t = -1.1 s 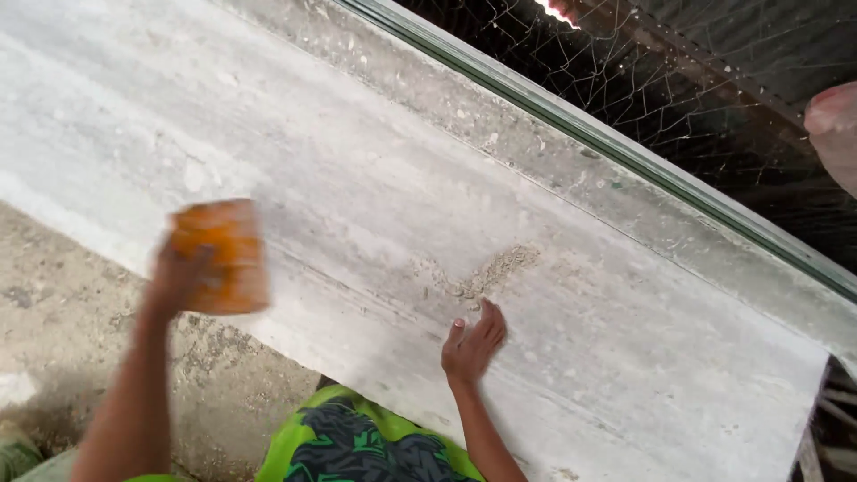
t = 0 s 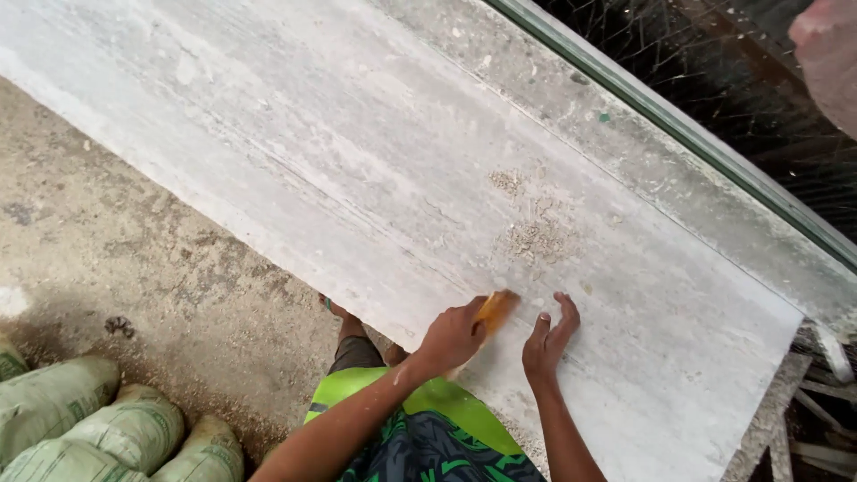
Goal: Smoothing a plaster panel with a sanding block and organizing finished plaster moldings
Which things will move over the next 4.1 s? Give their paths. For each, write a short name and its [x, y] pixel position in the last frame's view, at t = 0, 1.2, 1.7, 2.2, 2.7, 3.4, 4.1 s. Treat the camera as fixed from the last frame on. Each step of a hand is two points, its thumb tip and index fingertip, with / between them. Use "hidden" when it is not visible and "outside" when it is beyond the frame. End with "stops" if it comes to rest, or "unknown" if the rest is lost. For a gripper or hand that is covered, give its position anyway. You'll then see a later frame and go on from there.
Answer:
orange plastic scraper: [495, 311] [438, 125] [637, 280] [366, 303] [376, 472] [588, 444] [515, 451]
left hand: [476, 320]/[493, 296] [442, 118]/[440, 112] [644, 264]/[651, 242] [357, 292]/[347, 282] [362, 461]/[358, 444] [581, 436]/[593, 400] [510, 448]/[504, 427]
right hand: [551, 317]/[562, 299] [594, 325]/[621, 312] [598, 329]/[626, 317] [596, 328]/[616, 314] [574, 422]/[586, 398] outside outside

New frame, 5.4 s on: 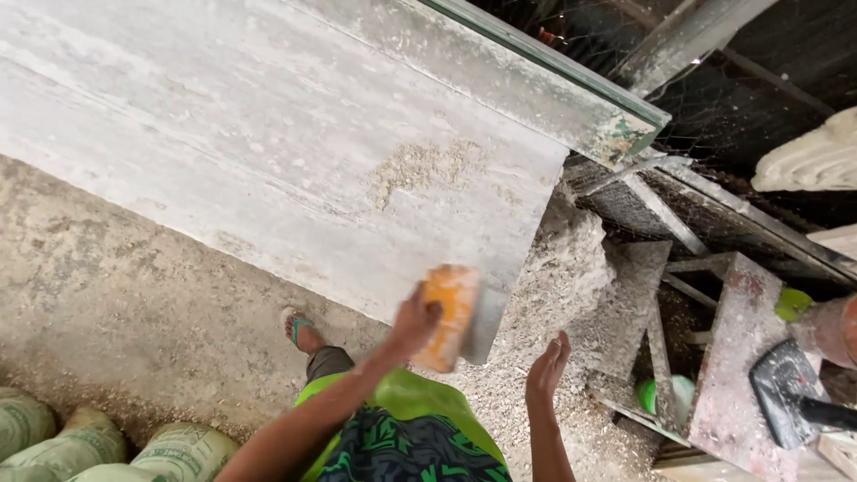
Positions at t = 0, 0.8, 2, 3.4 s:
orange plastic scraper: [445, 317] [225, 307] [378, 250] [471, 154]
left hand: [434, 306]/[434, 288] [200, 303]/[201, 295] [357, 233]/[359, 226] [465, 136]/[470, 120]
right hand: [557, 343]/[561, 332] [402, 249]/[402, 247] [510, 227]/[524, 214] [521, 256]/[536, 249]

